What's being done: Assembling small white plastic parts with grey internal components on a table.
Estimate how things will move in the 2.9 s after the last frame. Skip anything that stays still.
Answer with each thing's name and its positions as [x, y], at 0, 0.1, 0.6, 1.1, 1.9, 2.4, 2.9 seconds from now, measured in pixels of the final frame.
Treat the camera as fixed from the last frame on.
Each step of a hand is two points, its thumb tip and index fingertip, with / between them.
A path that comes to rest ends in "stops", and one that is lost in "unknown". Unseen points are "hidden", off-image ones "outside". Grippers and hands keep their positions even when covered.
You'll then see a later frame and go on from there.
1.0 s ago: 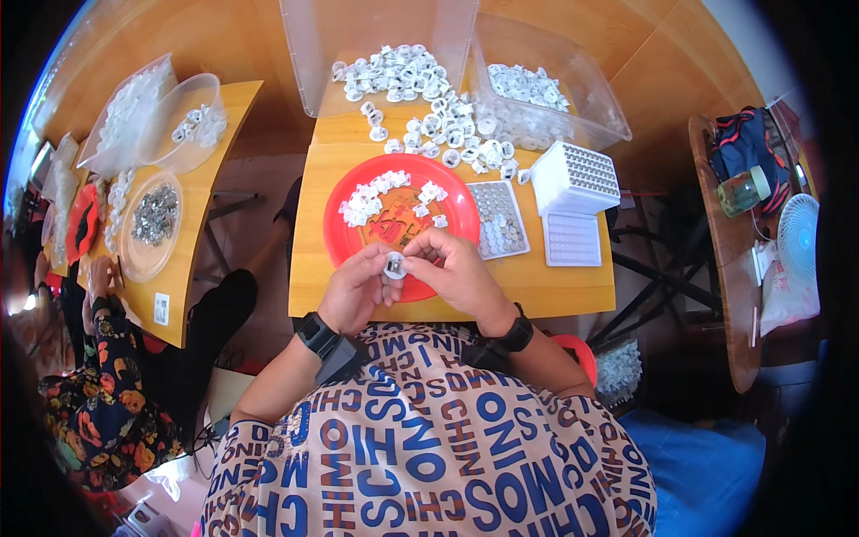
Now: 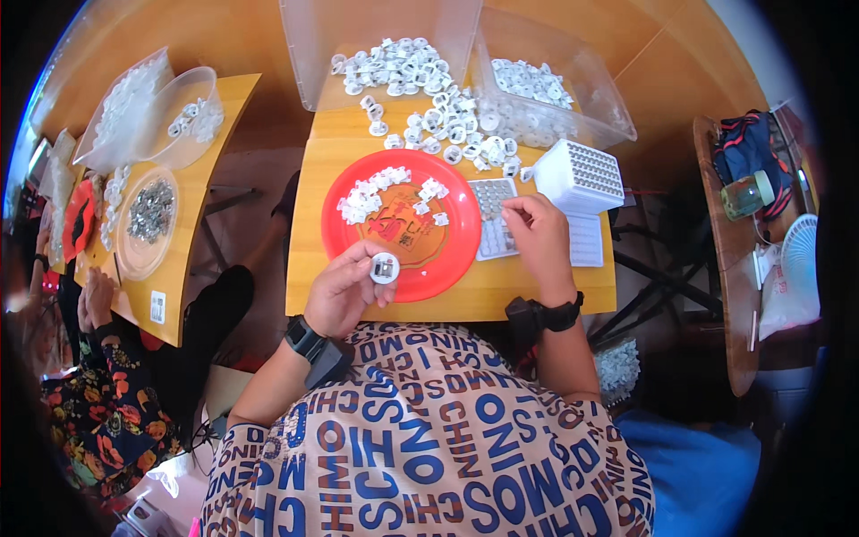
small silver button cell: hidden hidden hidden [467, 223] [406, 259] [406, 253] [407, 247]
right hand: [503, 215]/[502, 211] [508, 215]/[507, 211] [495, 214]/[494, 211] [475, 222]/[472, 215] [410, 259]/[402, 250] [410, 251]/[407, 247] [417, 245]/[416, 242]

